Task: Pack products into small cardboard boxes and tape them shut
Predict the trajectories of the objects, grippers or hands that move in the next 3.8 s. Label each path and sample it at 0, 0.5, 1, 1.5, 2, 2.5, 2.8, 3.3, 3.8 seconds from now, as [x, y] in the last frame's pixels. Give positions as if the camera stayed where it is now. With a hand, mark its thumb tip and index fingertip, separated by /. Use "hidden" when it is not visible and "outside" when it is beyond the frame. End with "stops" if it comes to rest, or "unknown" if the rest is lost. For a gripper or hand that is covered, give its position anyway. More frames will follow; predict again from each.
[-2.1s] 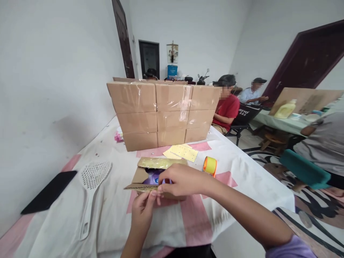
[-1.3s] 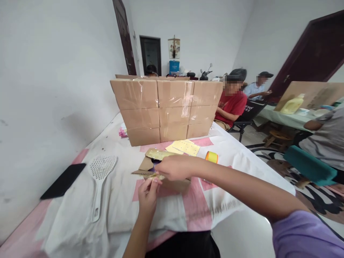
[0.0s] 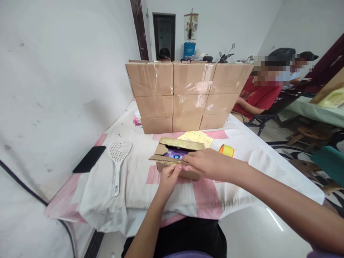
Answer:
small cardboard box: [179, 158] [177, 159] [175, 160] [171, 160] [172, 161] [174, 159] [179, 153] stops
scrap of used clear tape: [180, 164] [178, 162] [172, 165] [162, 161] [164, 159] [157, 162] [87, 166] [123, 197] [154, 176]
left hand: [183, 163]/[185, 173] [180, 170]/[174, 181] [171, 171]/[164, 185] [158, 163]/[158, 168] [162, 162]/[154, 170] [151, 166]/[149, 169] [92, 176]/[87, 181] [125, 195]/[124, 201] [146, 189]/[146, 170]
right hand: [185, 166]/[188, 166] [193, 155]/[197, 161] [187, 156]/[191, 159] [175, 159]/[173, 153] [174, 157]/[174, 150] [176, 155]/[177, 150] [182, 149]/[184, 145] [141, 178]/[135, 169] [162, 167]/[162, 168]

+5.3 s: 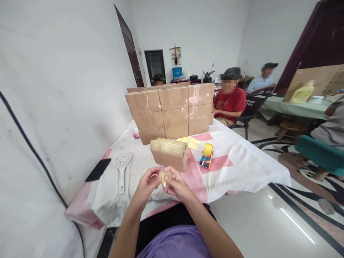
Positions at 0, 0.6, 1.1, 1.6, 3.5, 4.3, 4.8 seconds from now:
small cardboard box: [169, 154] [169, 154] [169, 154] [169, 154] [169, 154] [159, 163] [161, 164]
scrap of used clear tape: [163, 179] [160, 186] [143, 248] [129, 248] hidden hidden hidden
left hand: [162, 177]/[161, 172] [155, 189]/[161, 185] [138, 249]/[147, 237] [125, 253]/[129, 235] unknown
right hand: [165, 175]/[164, 177] [155, 188]/[156, 198] outside [124, 245]/[136, 251] [191, 160]/[193, 156] [169, 180]/[168, 165] [205, 150]/[208, 149]

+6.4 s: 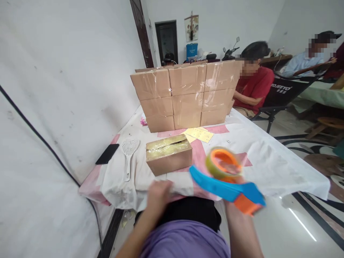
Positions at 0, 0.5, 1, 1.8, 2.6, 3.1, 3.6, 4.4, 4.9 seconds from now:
small cardboard box: [169, 154] [169, 154] [169, 154] [169, 156] [250, 120] [236, 115] stops
pink and white soft packet: [144, 120] [144, 120] [144, 120] [144, 120] [144, 120] [144, 120] [144, 120] [133, 119] [127, 120]
left hand: [167, 188]/[166, 193] [157, 170]/[159, 168] [175, 176]/[171, 168] [166, 166]/[168, 159] [226, 146]/[233, 139] [173, 155]/[181, 151] [116, 157]/[119, 160] [134, 118]/[132, 122] [130, 119]/[127, 121]

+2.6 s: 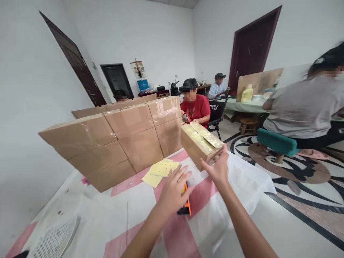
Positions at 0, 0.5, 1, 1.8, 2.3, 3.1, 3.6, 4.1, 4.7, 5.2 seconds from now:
small cardboard box: [200, 144] [192, 136] stops
small cardboard box: hidden hidden hidden [76, 164] [73, 170] [66, 248] [121, 235] [113, 240] outside outside
pink and white soft packet: [85, 180] [85, 180] [85, 180] [71, 178] [58, 184] [96, 189] [129, 194] [114, 203] [118, 201] [121, 200]
left hand: [190, 183]/[193, 172] [130, 228]/[140, 216] outside [72, 176]/[70, 182] [63, 181]/[58, 186] unknown
right hand: [200, 158]/[224, 143] [188, 143]/[202, 131] [109, 183]/[107, 182] [75, 175]/[89, 160] [71, 178]/[86, 168] outside outside [137, 236]/[143, 200] [131, 208]/[129, 198] [122, 196]/[125, 183]

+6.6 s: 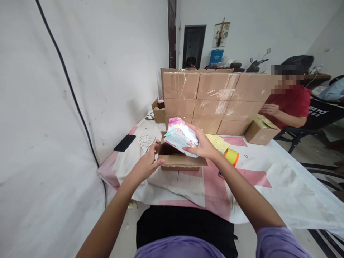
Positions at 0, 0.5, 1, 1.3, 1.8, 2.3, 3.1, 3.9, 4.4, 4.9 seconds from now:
orange and blue tape dispenser: [231, 159] [231, 159] [231, 159] [231, 159] [229, 158] [228, 167] [222, 178] [239, 167] [224, 159] [224, 159]
pink and white soft packet: [182, 137] [174, 146] [182, 150] hidden hidden hidden hidden hidden hidden hidden
left hand: [165, 158]/[160, 145] [160, 155]/[156, 148] [164, 161]/[159, 145] [163, 149]/[161, 139] [183, 158]/[181, 146] [192, 161]/[190, 151] [211, 198]/[207, 211] [171, 179]/[173, 178] [186, 175]/[188, 174] [180, 160]/[178, 146]
right hand: [185, 148]/[186, 125] [181, 153]/[170, 141] [192, 134]/[194, 124] [201, 137]/[206, 129] [221, 153]/[225, 147] [227, 162]/[226, 161] [243, 175]/[232, 180] [258, 161]/[251, 168] [196, 168]/[194, 166] [186, 140]/[187, 143]

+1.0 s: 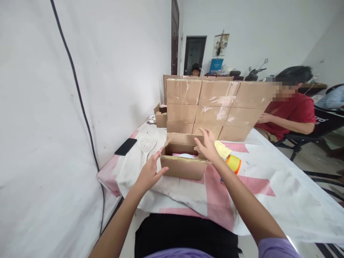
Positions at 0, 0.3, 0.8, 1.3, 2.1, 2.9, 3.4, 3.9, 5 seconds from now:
orange and blue tape dispenser: [233, 166] [233, 166] [231, 164] [230, 174] [225, 185] [242, 173] [226, 166] stops
left hand: [166, 166]/[161, 150] [165, 154]/[163, 143] [185, 164]/[183, 151] [195, 166]/[192, 157] [214, 206]/[210, 220] [173, 185]/[174, 184] [188, 181]/[190, 180] [183, 165]/[180, 151] [177, 175]/[167, 160]
right hand: [194, 139]/[196, 129] [203, 143]/[208, 134] [224, 159]/[227, 152] [230, 168]/[228, 167] [246, 183]/[235, 187] [261, 168]/[254, 175] [198, 174]/[197, 171] [188, 145]/[189, 148] [184, 190]/[208, 164]

